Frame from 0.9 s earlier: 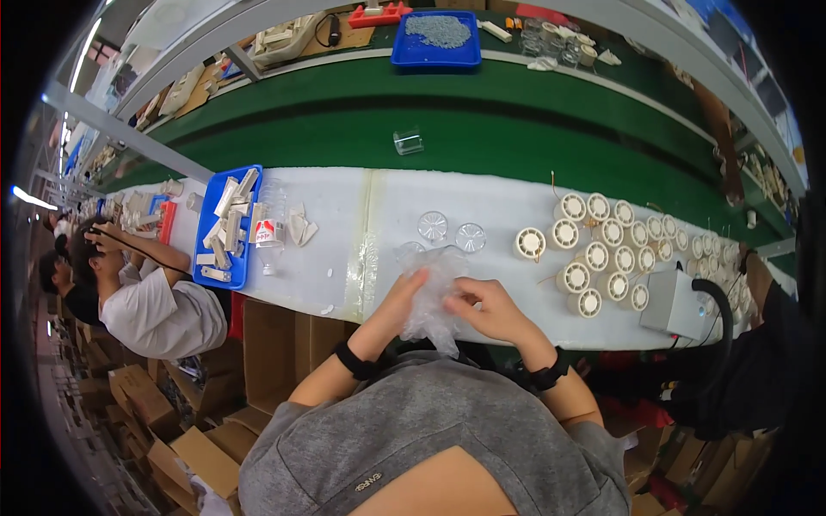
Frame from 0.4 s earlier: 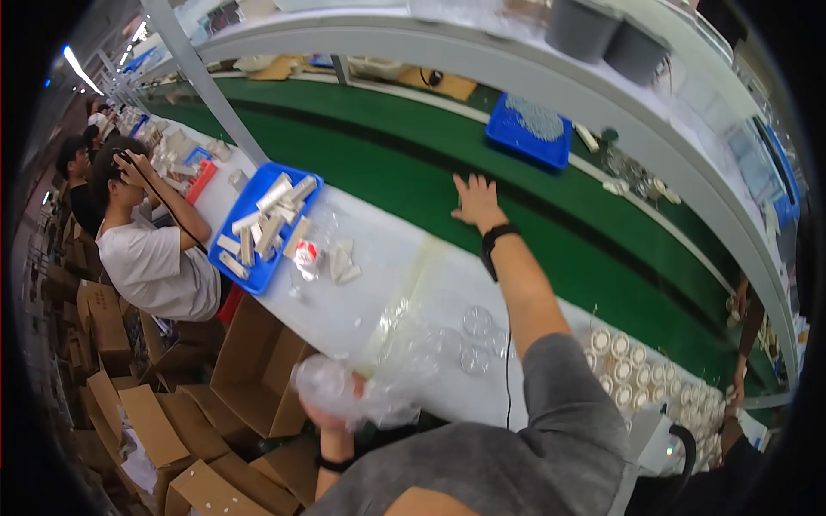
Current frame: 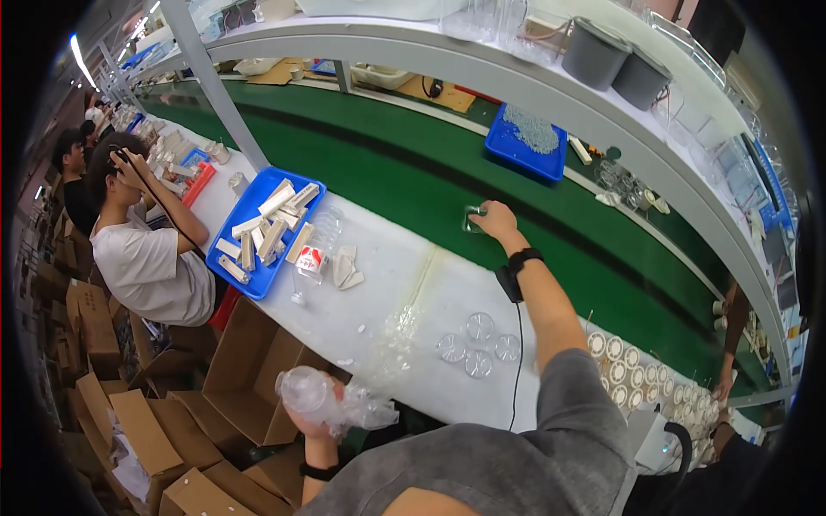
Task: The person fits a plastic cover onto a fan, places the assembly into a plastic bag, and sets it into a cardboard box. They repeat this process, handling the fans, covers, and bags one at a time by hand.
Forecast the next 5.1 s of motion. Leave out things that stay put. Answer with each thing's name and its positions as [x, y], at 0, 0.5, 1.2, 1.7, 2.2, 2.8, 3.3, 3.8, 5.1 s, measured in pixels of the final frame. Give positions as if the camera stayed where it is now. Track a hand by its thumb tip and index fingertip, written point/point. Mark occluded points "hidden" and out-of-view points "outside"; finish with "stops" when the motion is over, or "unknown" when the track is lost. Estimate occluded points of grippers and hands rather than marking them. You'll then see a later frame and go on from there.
clear plastic bag: [351, 406] [373, 360] [501, 380] [503, 372] [517, 375] [521, 387] [485, 465] [576, 480] [611, 459]
clear plastic cover: [474, 219] [456, 278] stops
clear plastic cover: [303, 391] [373, 343] [520, 422] [513, 392] [523, 393] [516, 393] [525, 393] stops
left hand: [284, 390]/[310, 375] [345, 319]/[377, 312] [526, 405]/[514, 394] [504, 393]/[506, 384] [531, 374]/[524, 365] [515, 359]/[504, 367] [476, 469]/[482, 463] [569, 488]/[571, 478] [624, 433]/[614, 445]
right hand: [473, 222]/[481, 210] [476, 309]/[486, 277] [519, 398]/[497, 390] [510, 389]/[488, 390] [515, 419]/[517, 415] [491, 402]/[524, 380] [528, 439]/[545, 419] unknown

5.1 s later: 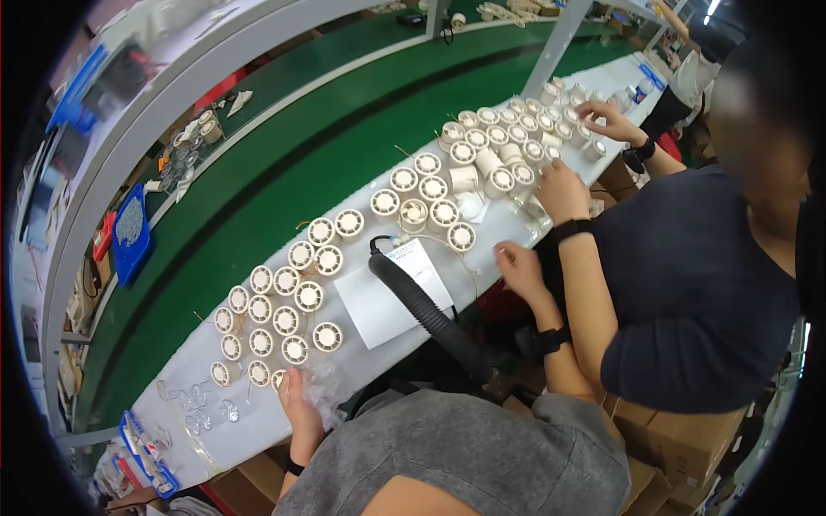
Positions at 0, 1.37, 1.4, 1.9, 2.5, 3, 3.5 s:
clear plastic bag: [323, 391] [355, 391] [354, 392] [328, 383] [337, 381] [373, 404] [351, 414]
white cylindrical fan: [465, 179] [463, 193] [470, 192] [521, 264] [537, 293] [479, 179] [476, 209]
left hand: [289, 367]/[304, 379] [318, 375]/[333, 380] [318, 373]/[333, 378] [293, 355]/[311, 354] [314, 351]/[326, 354] [368, 393]/[363, 397] [331, 393]/[336, 383]
right hand: [491, 258]/[491, 252] [458, 195]/[483, 175] [464, 196]/[487, 178] [535, 268]/[517, 254] [540, 295]/[530, 278] [459, 180]/[478, 161] [506, 312]/[516, 278]

